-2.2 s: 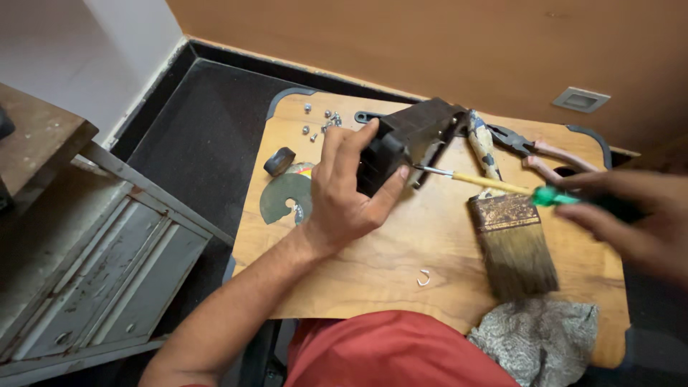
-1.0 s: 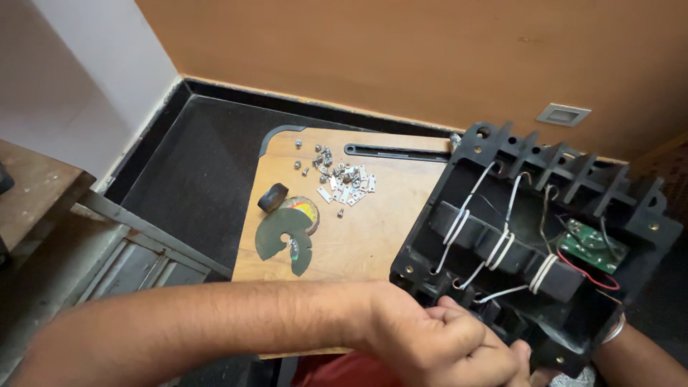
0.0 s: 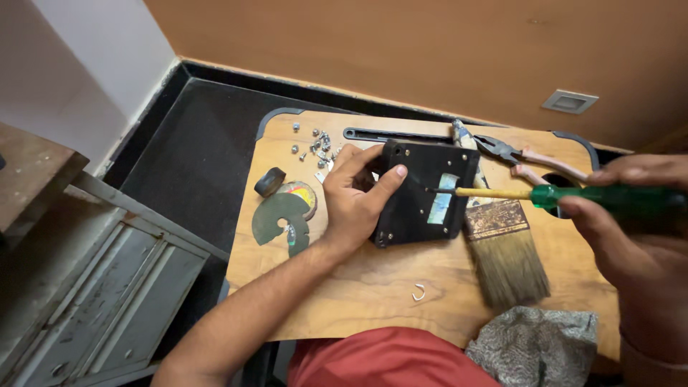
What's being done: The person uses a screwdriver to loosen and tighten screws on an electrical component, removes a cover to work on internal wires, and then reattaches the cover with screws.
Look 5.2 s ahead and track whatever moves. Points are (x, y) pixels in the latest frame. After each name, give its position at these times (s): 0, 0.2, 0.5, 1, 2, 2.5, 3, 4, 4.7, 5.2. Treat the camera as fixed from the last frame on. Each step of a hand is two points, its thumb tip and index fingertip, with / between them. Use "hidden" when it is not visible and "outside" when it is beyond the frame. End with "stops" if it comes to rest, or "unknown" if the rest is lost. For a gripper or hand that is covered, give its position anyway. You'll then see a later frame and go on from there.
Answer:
green-handled screwdriver with yellow shaft: (543, 196) (519, 183) (481, 161) (466, 156) (456, 163) (450, 169) (444, 170) (466, 137) (465, 146) (463, 151)
black plastic electrical housing: (426, 193) (420, 201) (412, 198) (418, 202) stops
small dark screw: (427, 189) (419, 195) (406, 192) (410, 197) stops
small dark screw: (423, 211) (418, 218) (408, 211) stops
left hand: (400, 172)/(390, 150) (389, 172)/(386, 158) (374, 165)/(371, 157) (385, 178)/(373, 167) (385, 179)/(374, 166) (384, 181)/(373, 167) stops
right hand: (566, 200)/(621, 184) (559, 163)/(601, 130) (518, 126)/(538, 121) (566, 70)/(508, 128) (513, 85)/(529, 123) (539, 73)/(516, 131) (513, 64)/(508, 121) (498, 120)/(493, 102) (460, 111)/(485, 97) (493, 137)/(514, 112)

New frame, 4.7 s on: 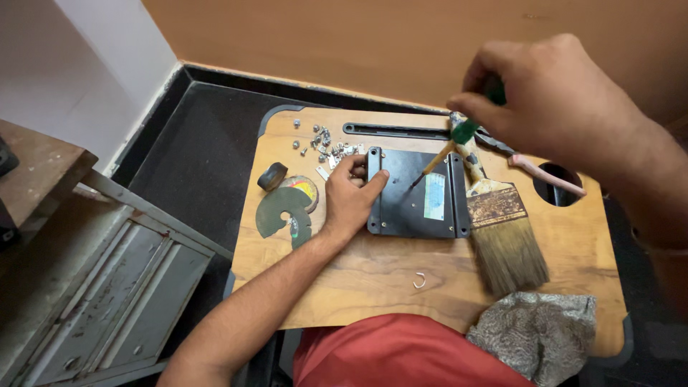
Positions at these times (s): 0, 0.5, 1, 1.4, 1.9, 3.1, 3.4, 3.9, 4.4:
green-handled screwdriver with yellow shaft: (462, 133) (460, 137) (470, 140) (460, 142) (484, 138) (460, 137) (452, 141) (455, 136) (450, 143)
right hand: (456, 99)/(481, 86) (489, 124)/(508, 99) (470, 118)/(509, 107) (482, 152)/(462, 137) (491, 109)/(532, 102) (476, 109)/(495, 82) (493, 135)/(465, 118) (473, 134)/(462, 107) (484, 134)/(465, 103)

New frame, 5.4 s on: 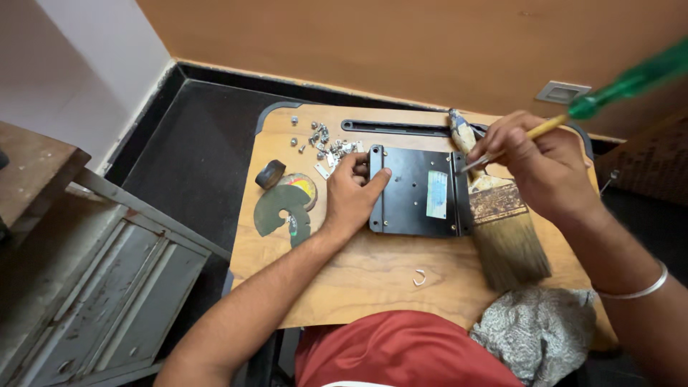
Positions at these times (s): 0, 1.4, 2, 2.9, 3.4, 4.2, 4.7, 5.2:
green-handled screwdriver with yellow shaft: (582, 108) (489, 152) (466, 161) (470, 159) (454, 161) (468, 163) (466, 165) (454, 168)
right hand: (514, 134)/(494, 147) (599, 96)/(520, 150) (541, 89)/(511, 120) (516, 90)/(523, 127) (502, 76)/(492, 125) (538, 80)/(507, 119) (557, 73)/(509, 127) (519, 63)/(496, 127)

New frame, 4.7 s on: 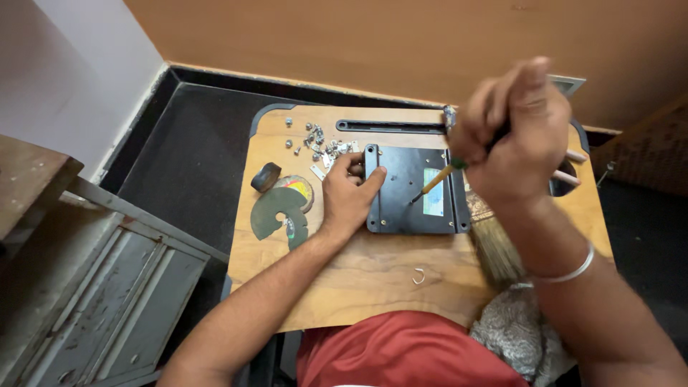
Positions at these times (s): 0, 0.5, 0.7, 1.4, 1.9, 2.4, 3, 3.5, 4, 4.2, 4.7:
green-handled screwdriver with yellow shaft: (459, 162) (446, 166) (439, 179) (456, 148) (455, 160) (462, 152) (458, 157) (460, 156) (476, 152) (471, 157) (463, 157)
right hand: (548, 68)/(501, 123) (509, 58)/(488, 123) (468, 123)/(484, 159) (500, 133)/(475, 127) (462, 141)/(456, 117) (479, 129)/(486, 114) (479, 123)/(494, 112) (501, 138)/(478, 116) (494, 98)/(509, 90) (499, 136)/(501, 114) (485, 131)/(474, 112)

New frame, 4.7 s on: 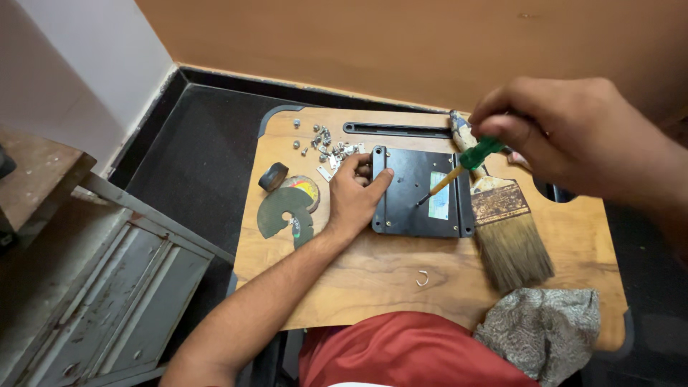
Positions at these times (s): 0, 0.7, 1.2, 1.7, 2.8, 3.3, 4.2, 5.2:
green-handled screwdriver with yellow shaft: (472, 158) (470, 152) (576, 115) (599, 116) (526, 192) stops
small dark screw: (417, 204) (417, 204) (417, 204) (417, 204) (417, 204) (419, 199) (420, 258) (420, 258)
right hand: (494, 133)/(483, 115) (488, 133)/(488, 96) (582, 113)/(595, 109) (650, 111)/(660, 115) (444, 208)/(445, 197) (428, 209)/(428, 198) (474, 195)/(478, 188) (441, 224)/(446, 217)

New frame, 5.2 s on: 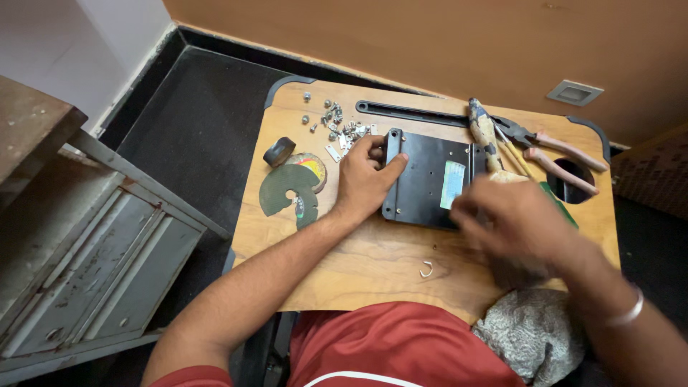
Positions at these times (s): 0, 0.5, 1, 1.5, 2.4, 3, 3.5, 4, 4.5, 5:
black plastic electrical housing: (433, 181) (436, 181) (444, 171) (468, 149) (417, 184) (413, 177) stops
black coil block with white wires: hidden hidden hidden hidden (419, 161) (431, 151) (438, 143) (462, 136) (474, 132) (476, 134)
left hand: (403, 157)/(391, 146) (406, 159)/(393, 144) (423, 150)/(409, 118) (452, 174)/(466, 128) (413, 228)/(424, 234) (405, 223)/(420, 229) (401, 227)/(419, 227) (405, 225)/(422, 224) (406, 227)/(421, 226) (396, 239)/(418, 229)
right hand: (454, 216)/(460, 208) (440, 253)/(448, 246) (481, 213)/(487, 204) (523, 168)/(486, 172) (462, 184)/(476, 160) (442, 180)/(450, 148) (458, 167)/(450, 150) (508, 136)/(482, 137) (516, 129)/(488, 138) (519, 133)/(492, 151)

